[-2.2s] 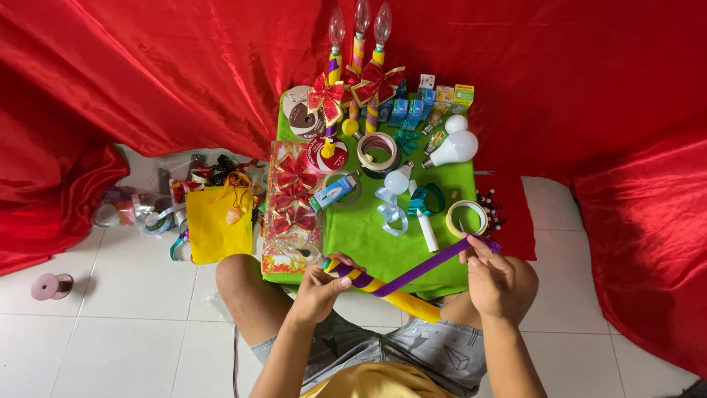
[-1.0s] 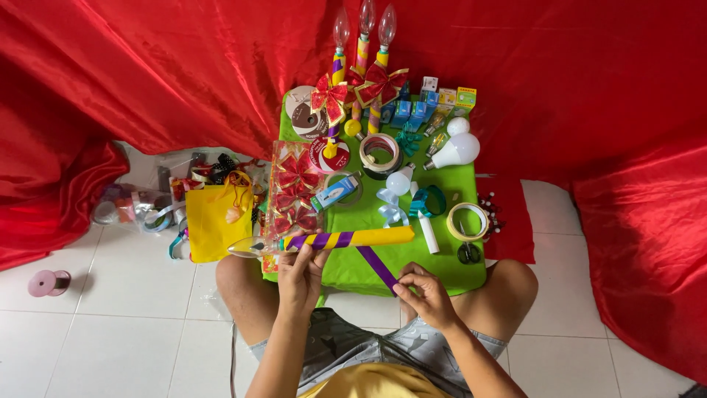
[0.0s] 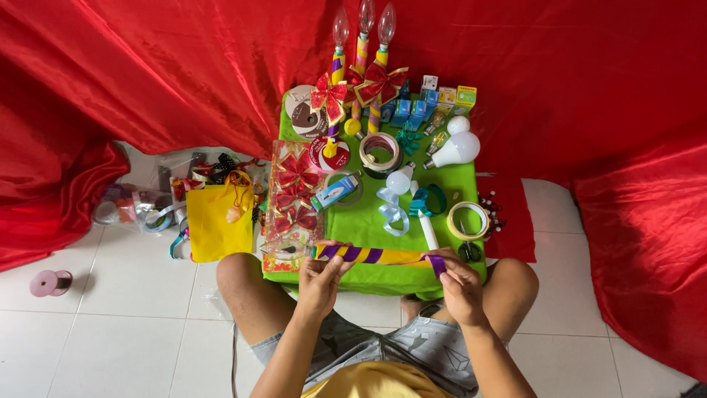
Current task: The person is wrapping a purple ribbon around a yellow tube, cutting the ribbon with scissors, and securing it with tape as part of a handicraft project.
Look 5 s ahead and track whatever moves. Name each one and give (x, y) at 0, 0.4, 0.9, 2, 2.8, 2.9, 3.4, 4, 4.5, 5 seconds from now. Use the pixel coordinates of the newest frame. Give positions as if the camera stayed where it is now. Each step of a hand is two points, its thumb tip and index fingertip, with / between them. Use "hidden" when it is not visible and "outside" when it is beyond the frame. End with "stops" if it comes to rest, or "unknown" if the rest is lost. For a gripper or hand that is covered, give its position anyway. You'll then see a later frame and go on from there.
yellow tube with candle bulb: (363, 255) (370, 265) (366, 268) (365, 256) (424, 270) (428, 271) (384, 246) (355, 257) (353, 259) (356, 276)
purple ribbon: (431, 261) (415, 264) (408, 268) (378, 251) (427, 259) (433, 256) (390, 262) (364, 261) (348, 257) (347, 273)
left hand: (339, 259)/(335, 246) (346, 264)/(342, 252) (337, 266)/(333, 252) (348, 269)/(341, 258) (410, 317)/(429, 307) (395, 299)/(416, 289) (378, 263)/(378, 243) (363, 263)/(363, 250) (339, 253)/(337, 239) (336, 276)/(336, 256)
right hand: (441, 273)/(427, 258) (445, 271)/(430, 249) (420, 273)/(413, 255) (423, 253)/(416, 252) (438, 235)/(442, 235) (449, 231)/(458, 228) (382, 261)/(397, 247) (361, 268)/(361, 256) (380, 276)/(369, 254) (374, 295)/(367, 269)

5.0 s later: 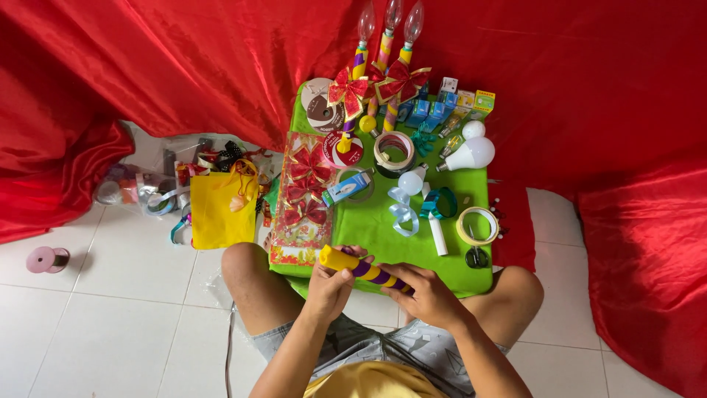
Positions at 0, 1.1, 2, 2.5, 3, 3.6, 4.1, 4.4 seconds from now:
yellow tube with candle bulb: (372, 273) (399, 255) (416, 257) stops
purple ribbon: (362, 269) (392, 254) (411, 257) stops
left hand: (349, 271)/(348, 251) (372, 257)/(373, 245) (374, 261)/(376, 236) (365, 267)/(372, 262) (355, 266)/(362, 259) (349, 261)/(358, 256) stops
right hand: (385, 292)/(379, 266) (413, 268)/(409, 253) (457, 241)/(466, 227) (465, 241)/(466, 232) (474, 202)/(471, 195) (471, 204)/(468, 202) (471, 202)/(467, 200) (477, 203)/(477, 191)

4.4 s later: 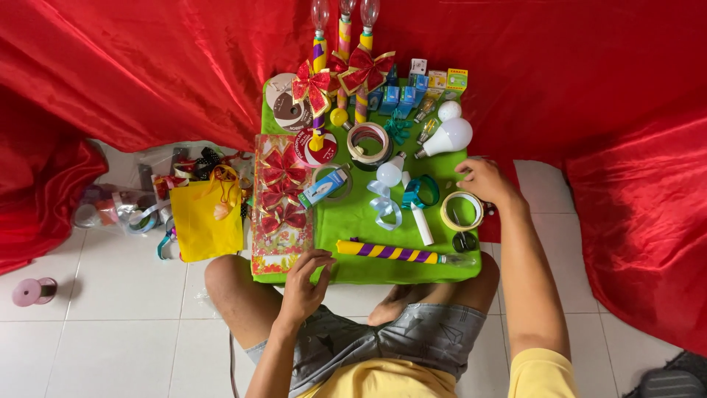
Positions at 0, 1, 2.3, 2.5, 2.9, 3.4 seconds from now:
pale yellow masking tape roll: (462, 211) (391, 274) (378, 262) (374, 283) (350, 273) (346, 265)
left hand: (328, 264)/(336, 260) (373, 300)/(366, 280) (357, 291)/(357, 288) (354, 303)/(341, 264) (351, 296)/(347, 276) (360, 288)/(357, 275)
right hand: (458, 187)/(457, 174) (407, 278)/(415, 256) (373, 292)/(382, 283) (395, 298)/(384, 277) (388, 275)/(384, 262) (379, 271)/(378, 269)

